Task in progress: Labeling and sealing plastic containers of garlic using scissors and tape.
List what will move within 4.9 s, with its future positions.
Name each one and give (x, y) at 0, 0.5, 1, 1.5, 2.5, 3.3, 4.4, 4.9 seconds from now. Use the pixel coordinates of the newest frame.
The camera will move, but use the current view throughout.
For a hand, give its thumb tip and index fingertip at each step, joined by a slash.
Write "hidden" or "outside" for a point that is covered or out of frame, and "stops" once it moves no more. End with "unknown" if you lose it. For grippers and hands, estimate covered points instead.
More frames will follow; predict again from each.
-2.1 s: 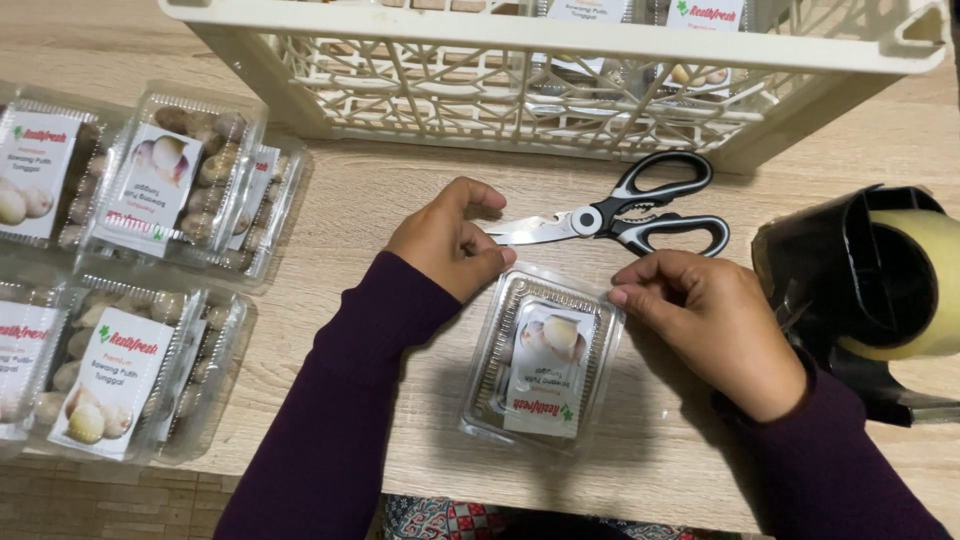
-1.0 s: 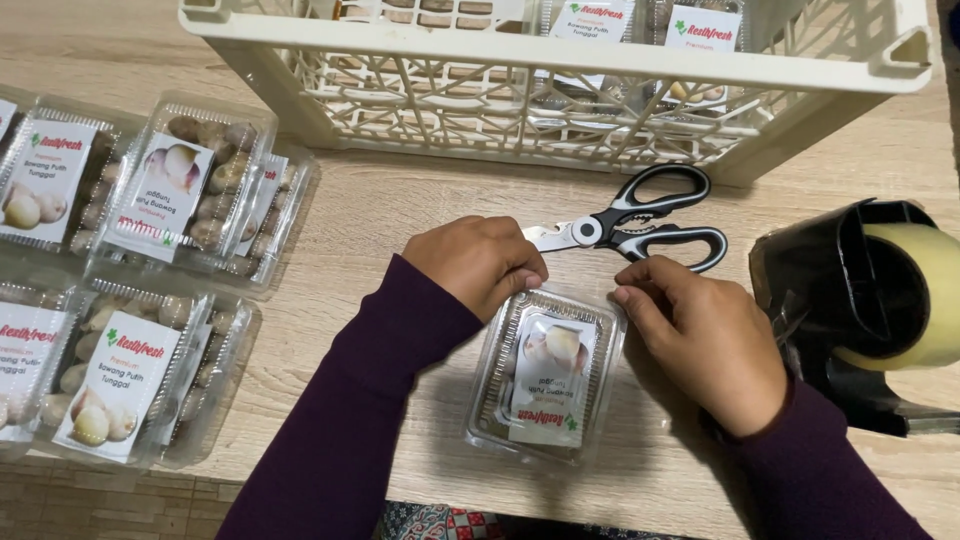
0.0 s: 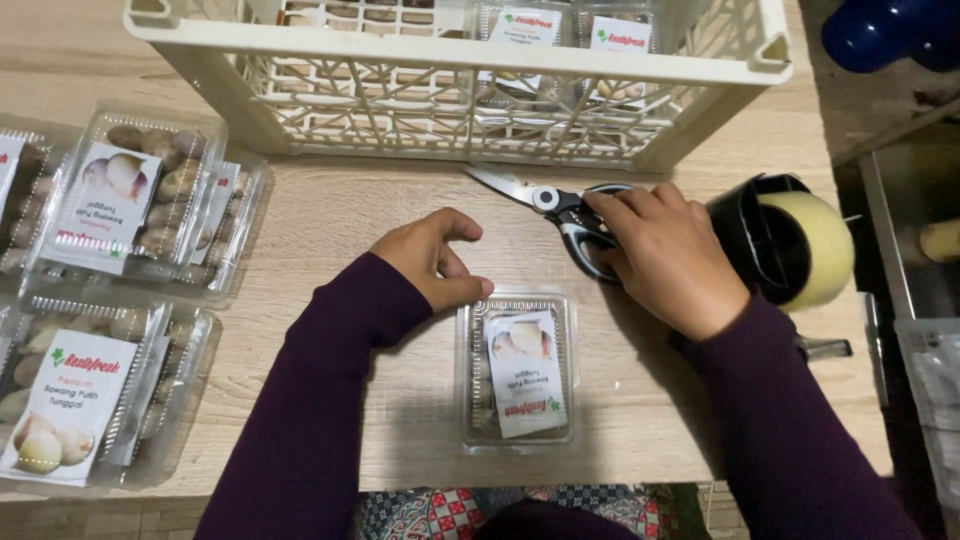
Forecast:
black and white scissors: (567, 210) (684, 303) (666, 440) (626, 413) (619, 397) (620, 401) (616, 402) (614, 396)
left hand: (479, 290)/(475, 240) (498, 291)/(487, 256) (505, 294)/(500, 235) (501, 295)/(499, 241) (501, 299)/(500, 245) (495, 295)/(496, 244) (491, 296)/(492, 247) (495, 302)/(498, 253)
right hand: (610, 256)/(594, 201) (692, 361)/(699, 277) (695, 485)/(644, 460) (642, 452)/(599, 396) (612, 445)/(602, 387) (625, 452)/(609, 390) (619, 450)/(599, 395) (619, 448)/(595, 392)

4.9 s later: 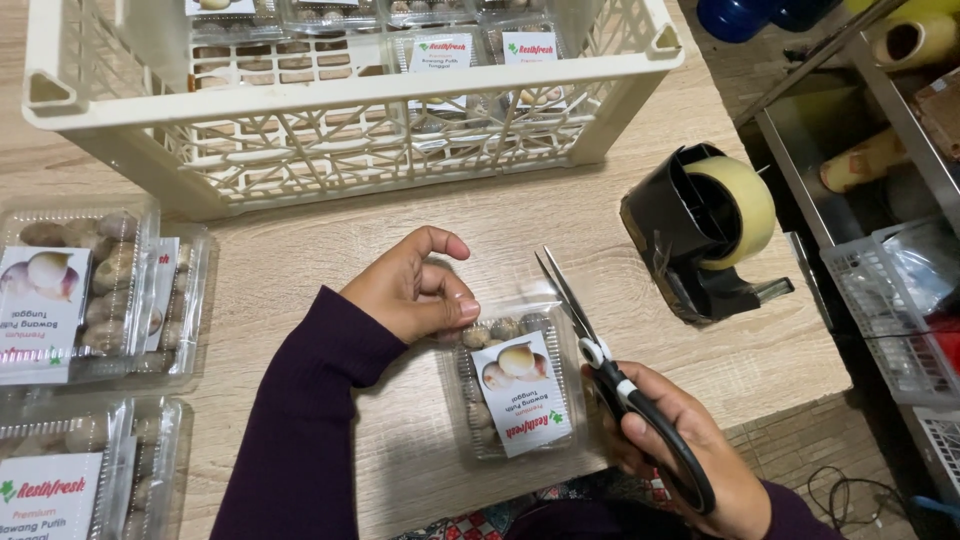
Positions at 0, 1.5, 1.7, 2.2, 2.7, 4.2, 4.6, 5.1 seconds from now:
clear plastic garlic container with label: (514, 384) (506, 389) (506, 389) (502, 386) (483, 396) (509, 359) stops
black and white scissors: (606, 372) (606, 375) (605, 375) (610, 361) (668, 339) (560, 270) stops
left hand: (474, 311)/(465, 263) (467, 314)/(460, 267) (469, 314)/(460, 267) (465, 317)/(458, 273) (449, 320)/(441, 279) (420, 276)/(396, 227) (469, 282)/(468, 282) (497, 324)/(465, 295)
right hand: (622, 419)/(586, 374) (616, 418)/(590, 378) (614, 417)/(589, 378) (611, 415)/(608, 342) (664, 372)/(660, 308) (546, 267)/(532, 233) (515, 268)/(508, 265) (508, 324)/(490, 277)

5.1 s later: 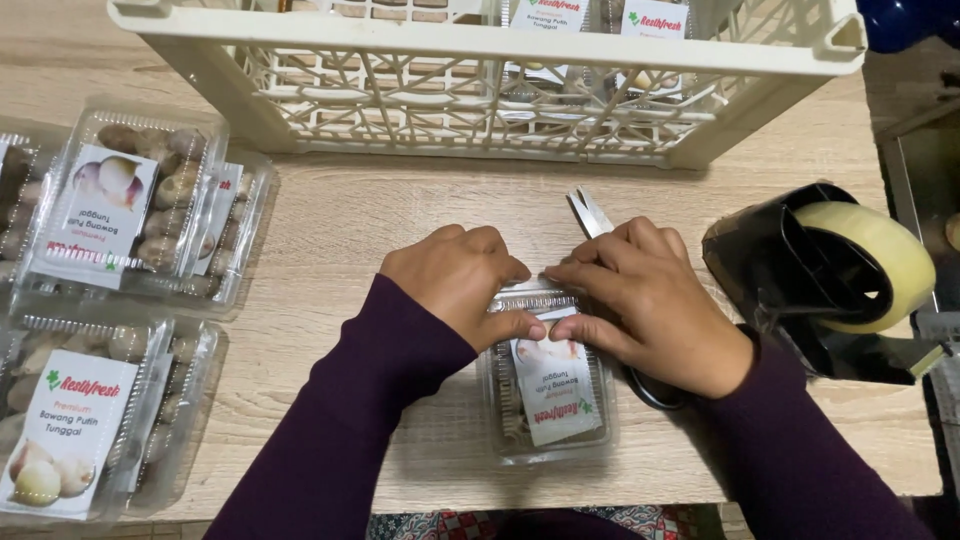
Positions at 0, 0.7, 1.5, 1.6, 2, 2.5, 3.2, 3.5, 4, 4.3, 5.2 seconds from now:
clear plastic garlic container with label: (549, 374) (547, 373) (550, 377) (550, 378) (550, 380) (551, 387) (552, 382) (558, 372) (543, 298) (496, 310) (437, 231)
black and white scissors: (621, 285) (621, 285) (621, 285) (621, 285) (621, 285) (621, 285) (621, 285) (621, 285) (621, 285) (640, 292) (635, 258)
left hand: (541, 331)/(514, 290) (481, 260)/(480, 270) (549, 287)/(529, 261) (567, 322)/(546, 276) (546, 317)/(537, 284) (545, 335)/(516, 313) (544, 325)/(528, 316) (520, 292)/(469, 313) (549, 272)/(534, 224) (525, 280)/(514, 230) (381, 155)/(443, 160)
right hand: (554, 335)/(546, 279) (552, 338)/(545, 282) (551, 340)/(547, 283) (551, 335)/(549, 282) (551, 339)/(548, 287) (573, 311)/(560, 283) (592, 293)/(600, 304) (604, 281)/(600, 289) (638, 248)/(632, 268) (637, 358)/(638, 286) (706, 337)/(593, 267)

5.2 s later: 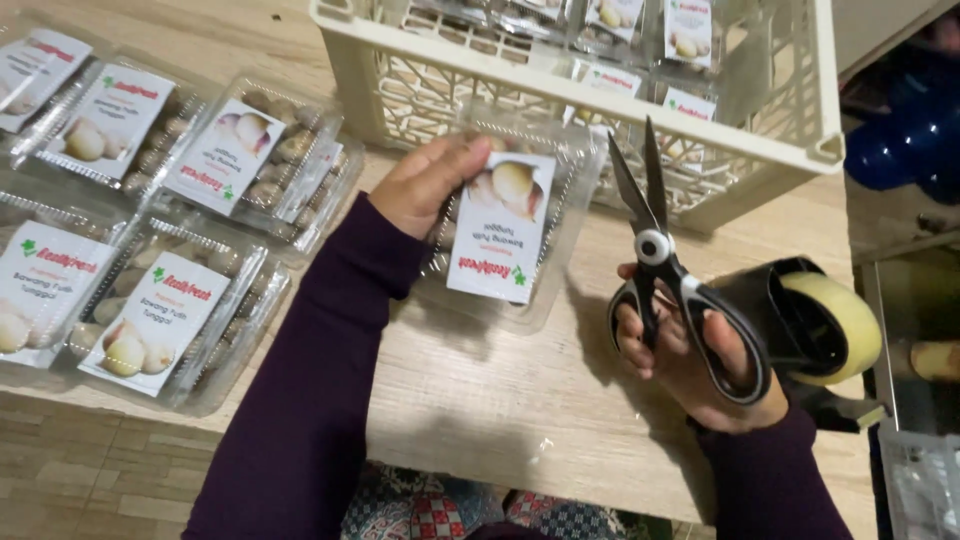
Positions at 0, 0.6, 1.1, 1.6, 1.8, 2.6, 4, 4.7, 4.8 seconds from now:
clear plastic garlic container with label: (507, 219) (518, 223) (530, 231) (534, 232) (531, 233) (534, 240) (666, 235) (531, 171) (539, 177)
black and white scissors: (658, 267) (650, 268) (649, 264) (651, 263) (651, 265) (652, 266) (867, 255) (690, 262) (692, 261)
left hand: (487, 149)/(521, 168) (505, 163)/(510, 159) (523, 176)/(530, 171) (524, 178)/(529, 176) (522, 178)/(529, 178) (531, 187)/(529, 193) (565, 246)/(635, 201) (520, 192)/(500, 143) (530, 196)/(509, 145)
right hand: (708, 324)/(621, 274) (666, 328)/(626, 268) (658, 322)/(624, 268) (659, 324)/(626, 270) (665, 326)/(624, 272) (667, 327)/(625, 275) (735, 265)/(776, 244) (650, 309)/(640, 261) (653, 305)/(644, 255)

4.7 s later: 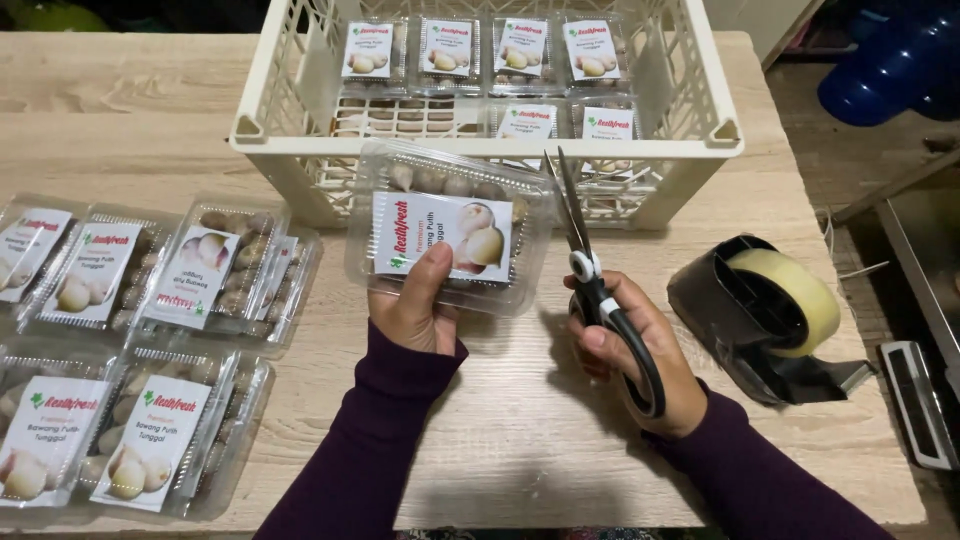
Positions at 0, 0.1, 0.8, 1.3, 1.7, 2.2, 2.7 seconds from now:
clear plastic garlic container with label: (450, 228) (457, 233) (466, 236) (461, 231) (462, 232) (481, 236) (467, 232)
black and white scissors: (590, 285) (589, 285) (597, 281) (595, 283) (594, 281) (601, 274) (603, 269)
left hand: (442, 251)/(417, 211) (451, 253)/(426, 210) (461, 254)/(438, 213) (452, 249)/(438, 215) (453, 249)/(439, 219) (480, 256)/(465, 226) (454, 250)/(436, 216)
right hand: (584, 331)/(573, 284) (585, 326)/(574, 278) (591, 326)/(578, 281) (590, 328)/(578, 285) (590, 324)/(577, 285) (599, 315)/(581, 276) (601, 312)/(582, 275)

